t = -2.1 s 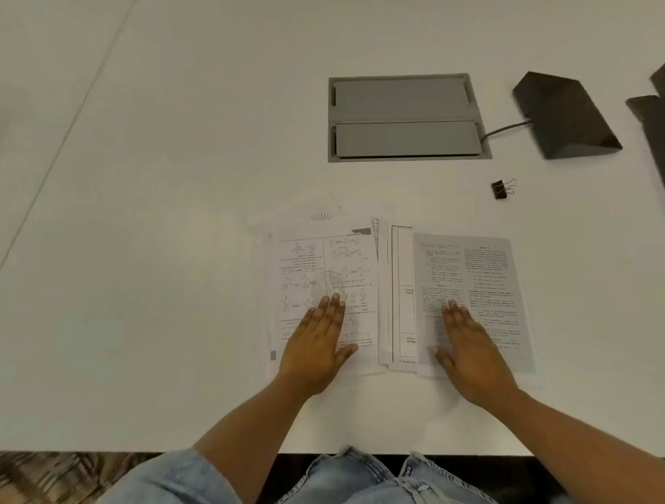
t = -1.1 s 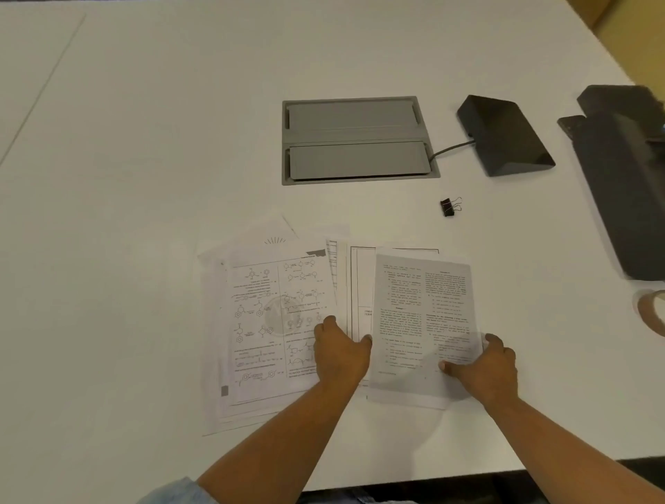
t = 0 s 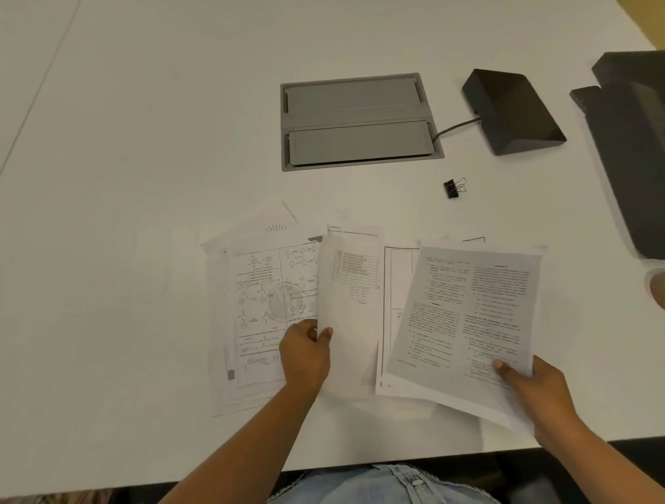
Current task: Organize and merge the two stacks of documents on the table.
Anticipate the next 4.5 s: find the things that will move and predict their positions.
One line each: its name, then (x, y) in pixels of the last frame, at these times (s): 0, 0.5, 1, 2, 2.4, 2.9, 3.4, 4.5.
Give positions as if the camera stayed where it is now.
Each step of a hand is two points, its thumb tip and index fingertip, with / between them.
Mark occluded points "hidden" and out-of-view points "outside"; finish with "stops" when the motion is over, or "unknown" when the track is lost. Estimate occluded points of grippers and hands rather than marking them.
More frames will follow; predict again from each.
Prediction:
stack of printed documents: (462, 327) (477, 323) (392, 317) (368, 299) (369, 293) (293, 302) (223, 314) (183, 322)
loose pile of printed sheets: (270, 312) (270, 312) (270, 312) (270, 312) (270, 312) (270, 312) (347, 315) (298, 304)
left hand: (328, 326)/(322, 325) (307, 319)/(306, 312) (314, 341)/(327, 331) (333, 295)/(322, 274) (325, 298)/(321, 283) (256, 322)/(262, 315) (189, 344)/(198, 333) (154, 351)/(162, 342)
right hand: (495, 363)/(501, 351) (508, 362)/(511, 349) (438, 336)/(432, 316) (394, 313)/(397, 282) (409, 318)/(400, 307) (411, 312)/(434, 310) (392, 336)/(421, 329) (321, 326)/(341, 316)

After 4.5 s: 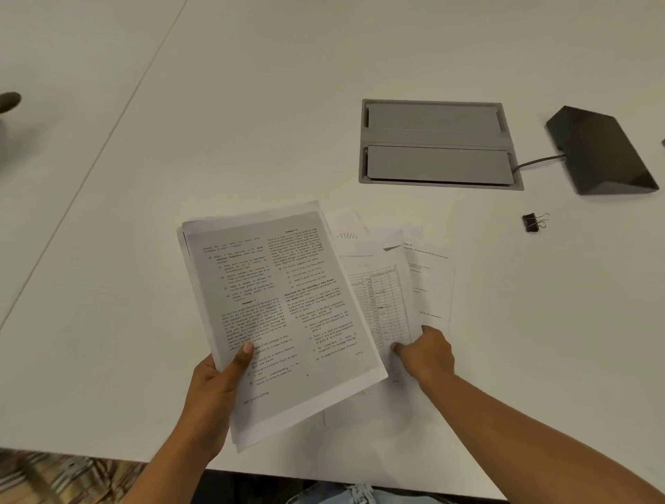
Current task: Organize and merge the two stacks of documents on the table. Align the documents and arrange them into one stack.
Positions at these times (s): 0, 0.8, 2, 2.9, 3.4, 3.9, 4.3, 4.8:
stack of printed documents: (283, 317) (297, 305) (327, 296) (444, 327) (467, 296) (480, 307) (457, 323) (483, 346)
loose pile of printed sheets: (390, 317) (513, 312) (516, 327) (354, 308) stops
left hand: (256, 341)/(257, 333) (267, 326)/(269, 320) (343, 317)/(346, 309) (385, 314)/(387, 296) (414, 286)/(413, 283) (422, 306)/(424, 290) (403, 311)/(398, 289) (334, 323)/(299, 317)
right hand: (390, 342)/(408, 334) (550, 346)/(542, 322) (550, 348)/(539, 327) (485, 356)/(482, 322) (491, 316)/(500, 289) (494, 321)/(517, 290) (481, 362)/(490, 335) (524, 367)/(518, 363)

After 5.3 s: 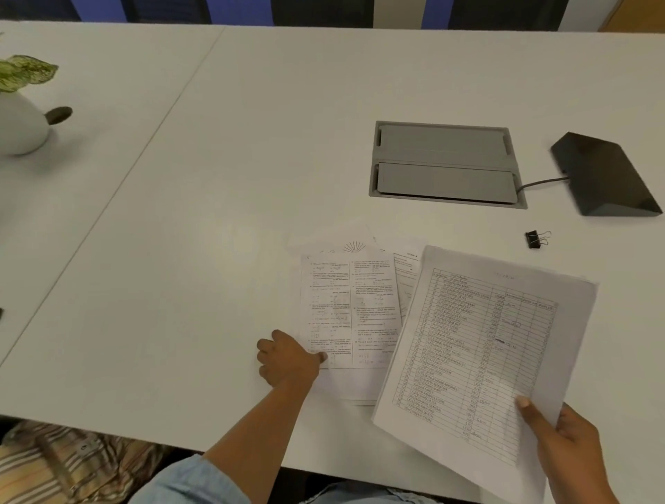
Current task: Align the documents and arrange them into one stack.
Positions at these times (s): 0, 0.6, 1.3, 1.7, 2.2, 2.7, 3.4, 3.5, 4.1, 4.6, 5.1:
stack of printed documents: (483, 364) (501, 373) (521, 357) (524, 352) (531, 351) (457, 328) (457, 343) (452, 339) (449, 306) (465, 296) (466, 299)
loose pile of printed sheets: (351, 320) (361, 317) (370, 288) (369, 284) (362, 270) hidden hidden hidden hidden (420, 347) (420, 347)
left hand: (327, 355)/(281, 345) (333, 344)/(319, 338) (348, 317)/(323, 311) (336, 305)/(324, 296) (307, 290)/(309, 288) (382, 316)/(372, 299) (397, 315)/(396, 308) (398, 315)/(394, 302) (414, 306)/(407, 277) (433, 287)/(429, 259) (420, 284)/(422, 268)
right hand: (520, 397)/(516, 391) (532, 405)/(536, 410) (538, 388)/(552, 402) (553, 385)/(558, 394) (566, 382)/(569, 387) (514, 353)/(507, 348) (512, 341)/(499, 351) (551, 331)/(502, 335) (491, 341)/(484, 311) (486, 320)/(495, 287) (484, 327)/(487, 309)

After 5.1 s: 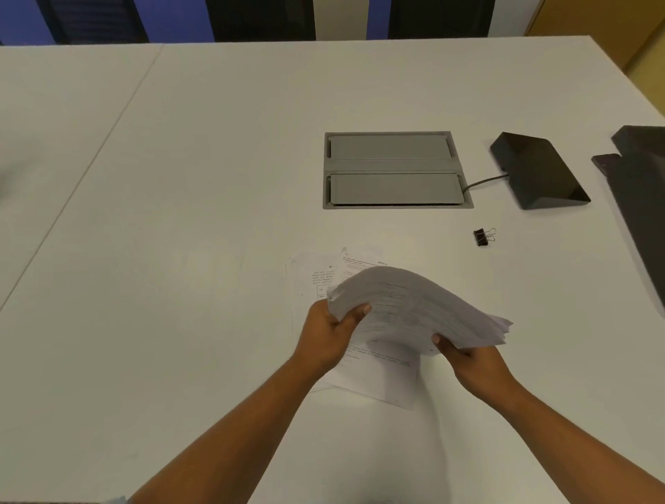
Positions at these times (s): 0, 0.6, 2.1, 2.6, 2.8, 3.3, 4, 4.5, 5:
stack of printed documents: (414, 310) (432, 317) (261, 357) (220, 362) (210, 363) (203, 354) (262, 336) (360, 308) (394, 287)
loose pile of printed sheets: (369, 364) (369, 364) (378, 332) (345, 324) (336, 317) (349, 302) (393, 298) (343, 286) (295, 274)
left hand: (367, 300)/(368, 285) (386, 316)/(377, 304) (225, 362)/(226, 353) (189, 370)/(191, 363) (178, 373)/(181, 366) (172, 362)/(174, 357) (238, 335)/(243, 326) (281, 293)/(305, 293) (340, 306)/(339, 289)
right hand: (435, 334)/(435, 317) (449, 343)/(450, 320) (398, 364)/(429, 358) (371, 352)/(396, 340) (379, 335)/(389, 335) (387, 319)/(403, 313) (442, 332)/(441, 321) (403, 342)/(398, 312) (412, 342)/(413, 300)

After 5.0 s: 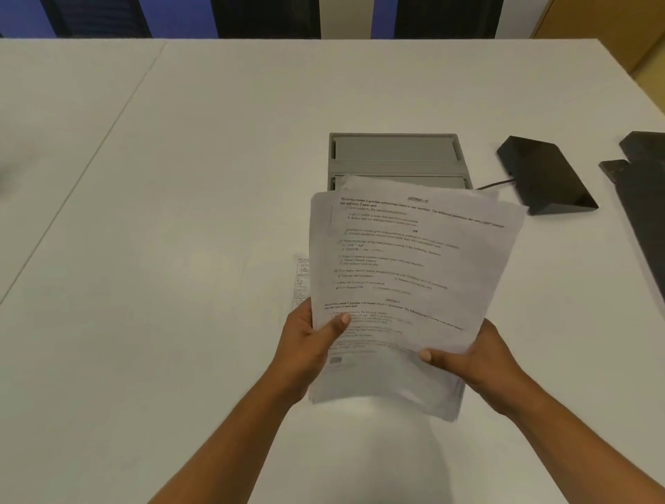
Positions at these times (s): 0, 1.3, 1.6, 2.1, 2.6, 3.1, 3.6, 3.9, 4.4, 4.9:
stack of printed documents: (403, 296) (442, 360) (459, 362) (479, 360) (498, 368) (491, 359) (400, 314) (384, 307) (399, 293) (396, 304)
loose pile of printed sheets: (301, 281) (330, 323) (334, 323) (342, 327) (335, 312) (338, 291) hidden hidden hidden hidden
left hand: (347, 314)/(346, 297) (321, 349)/(276, 341) (324, 362)/(283, 350) (312, 350)/(308, 344) (301, 333)/(305, 339) (291, 323)/(308, 323) (335, 327)/(337, 313) (338, 305)/(344, 287) (370, 285)/(354, 256) (366, 300)/(361, 276)
right hand: (422, 354)/(422, 309) (481, 383)/(476, 374) (503, 389)/(495, 380) (516, 385)/(508, 378) (528, 399)/(522, 402) (525, 393)/(517, 380) (459, 344)/(442, 332) (473, 310)/(436, 320) (431, 297)/(432, 270) (419, 313)/(427, 282)

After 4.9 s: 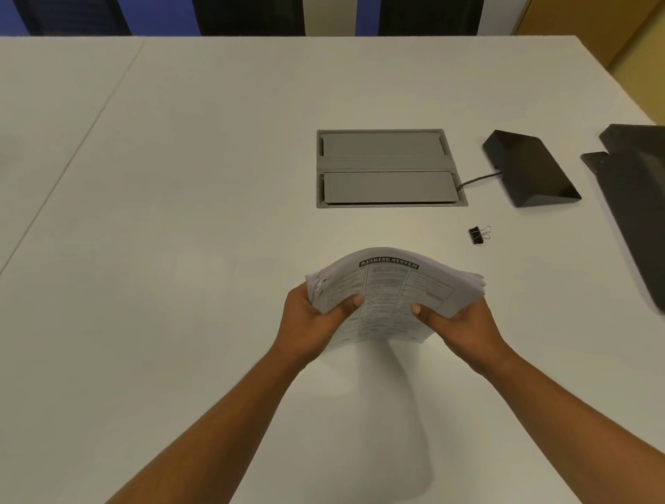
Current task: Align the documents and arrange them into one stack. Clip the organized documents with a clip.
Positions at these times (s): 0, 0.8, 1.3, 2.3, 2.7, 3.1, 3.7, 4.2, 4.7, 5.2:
stack of printed documents: (390, 296) (405, 280) (388, 256) (381, 291) (375, 295) stops
black binder clip: (477, 235) (477, 235) (477, 235) (477, 235) (474, 232) (472, 239) (383, 231) (376, 225) (368, 228) (355, 227)
left hand: (359, 294)/(354, 269) (373, 284)/(370, 265) (361, 277)/(357, 258) (345, 236)/(346, 229) (337, 242)/(339, 239) stops
right hand: (413, 305)/(420, 273) (417, 297)/(421, 278) (405, 286)/(402, 275) (401, 309)/(392, 301) (469, 226)/(478, 226) (473, 230)/(475, 232) (390, 229)/(393, 223) (384, 224)/(386, 221) (369, 231)/(375, 221) (352, 225)/(356, 217)

